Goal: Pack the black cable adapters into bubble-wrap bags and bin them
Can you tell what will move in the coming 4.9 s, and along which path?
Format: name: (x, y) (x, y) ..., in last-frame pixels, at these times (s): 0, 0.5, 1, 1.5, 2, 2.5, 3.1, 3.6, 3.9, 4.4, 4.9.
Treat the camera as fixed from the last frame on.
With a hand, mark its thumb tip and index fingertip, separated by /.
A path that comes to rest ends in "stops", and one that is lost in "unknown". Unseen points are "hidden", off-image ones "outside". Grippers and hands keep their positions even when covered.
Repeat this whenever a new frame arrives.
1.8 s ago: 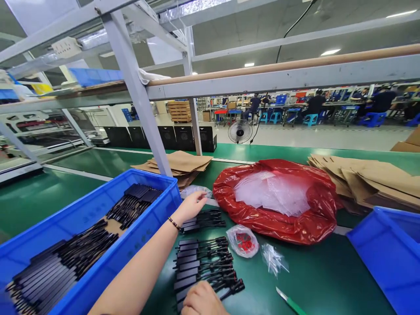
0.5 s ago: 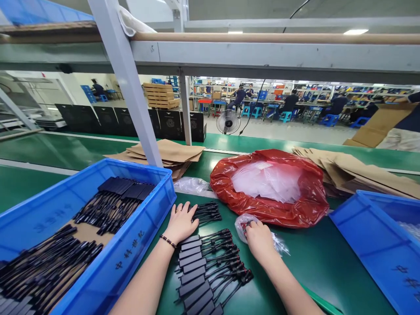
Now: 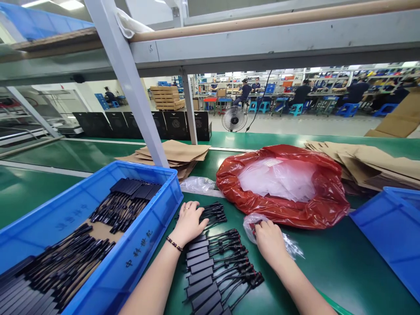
small clear bag of red caps: (252, 226) (252, 226) (252, 226) (253, 227) (267, 227) stops
left hand: (206, 220)/(205, 211) (211, 222)/(212, 219) (212, 223)/(213, 223) (218, 222)/(221, 220) (228, 209)/(227, 211) (225, 211)/(223, 211) (227, 211)/(222, 214) (226, 213)/(223, 215) (227, 210)/(225, 214) (222, 213)/(224, 210) (223, 214)/(221, 212)
right hand: (259, 229)/(257, 232) (260, 229)/(257, 230) (260, 228)/(257, 231) (263, 226)/(257, 225) (242, 202)/(242, 199) (227, 207)/(229, 207) (225, 212)/(227, 213) (224, 213)/(225, 213) (229, 207)/(229, 204) (228, 207)/(230, 206) (223, 209)/(224, 210)

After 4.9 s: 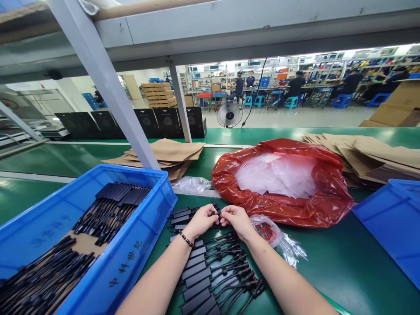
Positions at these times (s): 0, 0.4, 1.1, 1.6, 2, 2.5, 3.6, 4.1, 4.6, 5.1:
left hand: (220, 217)/(218, 215) (222, 216)/(217, 220) (223, 212)/(220, 217) (216, 209)/(216, 209) (215, 216)/(216, 216) (220, 216)/(215, 220) (212, 204)/(216, 206) (202, 214)/(207, 205) (200, 218)/(202, 217) (210, 211)/(210, 206)
right hand: (220, 213)/(221, 213) (219, 216)/(222, 219) (225, 205)/(228, 206) (223, 207)/(225, 209) (218, 213)/(220, 217) (218, 215)/(221, 219) (224, 209)/(225, 206) (223, 209)/(224, 208) (223, 209)/(224, 208) (218, 201)/(220, 200)

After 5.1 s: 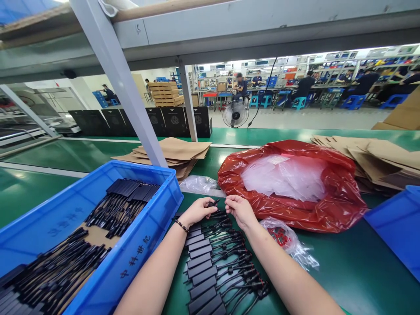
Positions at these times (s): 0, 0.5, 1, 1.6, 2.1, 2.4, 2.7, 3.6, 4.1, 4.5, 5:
right hand: (225, 201)/(227, 200) (223, 204)/(224, 204) (221, 205)/(222, 208) (221, 205)/(223, 205) (224, 202)/(227, 200) (223, 202)/(226, 201) (223, 204)/(225, 202) (219, 204)/(221, 207) (222, 201)/(224, 203) (226, 198)/(228, 200) (219, 204)/(220, 207)

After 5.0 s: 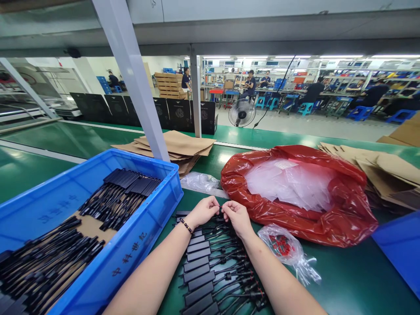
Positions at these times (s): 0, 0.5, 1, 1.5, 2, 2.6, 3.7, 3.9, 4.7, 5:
small clear bag of red caps: (280, 243) (280, 243) (280, 243) (278, 248) (288, 252) stops
small crumpled empty clear bag: (305, 269) (305, 269) (306, 270) (308, 272) (309, 273) (329, 277) (213, 192) hidden hidden hidden
left hand: (219, 208)/(218, 209) (221, 210)/(219, 211) (220, 205)/(222, 207) (204, 206)/(206, 204) (178, 212)/(182, 210) (181, 212)/(184, 210) (210, 188)/(206, 185) (202, 189)/(204, 190) (190, 204)/(192, 208) (193, 205)/(194, 197)
right hand: (222, 205)/(223, 209) (220, 208)/(223, 212) (254, 208)/(251, 206) (285, 246)/(279, 249) (304, 260)/(303, 249) (330, 272)/(328, 279) (219, 191)/(218, 194) (211, 186)/(211, 189) (195, 201)/(189, 191) (208, 198)/(199, 189)

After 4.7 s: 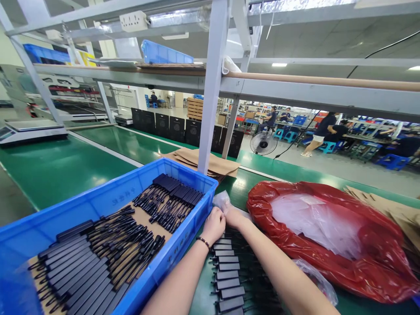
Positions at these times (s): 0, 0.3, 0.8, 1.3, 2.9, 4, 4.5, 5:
red plastic sack of bubble-wrap bags: (322, 234) (322, 234) (322, 234) (322, 234) (322, 234) (322, 234) (322, 234) (315, 220)
small clear bag of red caps: (318, 282) (318, 282) (318, 282) (318, 282) (310, 279) (280, 256) stops
clear plastic bag: (222, 201) (229, 205) (231, 197) stops
black cable adapter: outside outside outside outside hidden (295, 305) outside outside
left hand: (222, 217)/(224, 220) (226, 218)/(226, 211) (222, 217)/(226, 217) (243, 250)/(242, 233) unknown
right hand: (223, 215)/(218, 205) (238, 215)/(229, 205) (252, 222)/(242, 215) outside (329, 314)/(322, 284) outside outside (362, 260)/(364, 256)

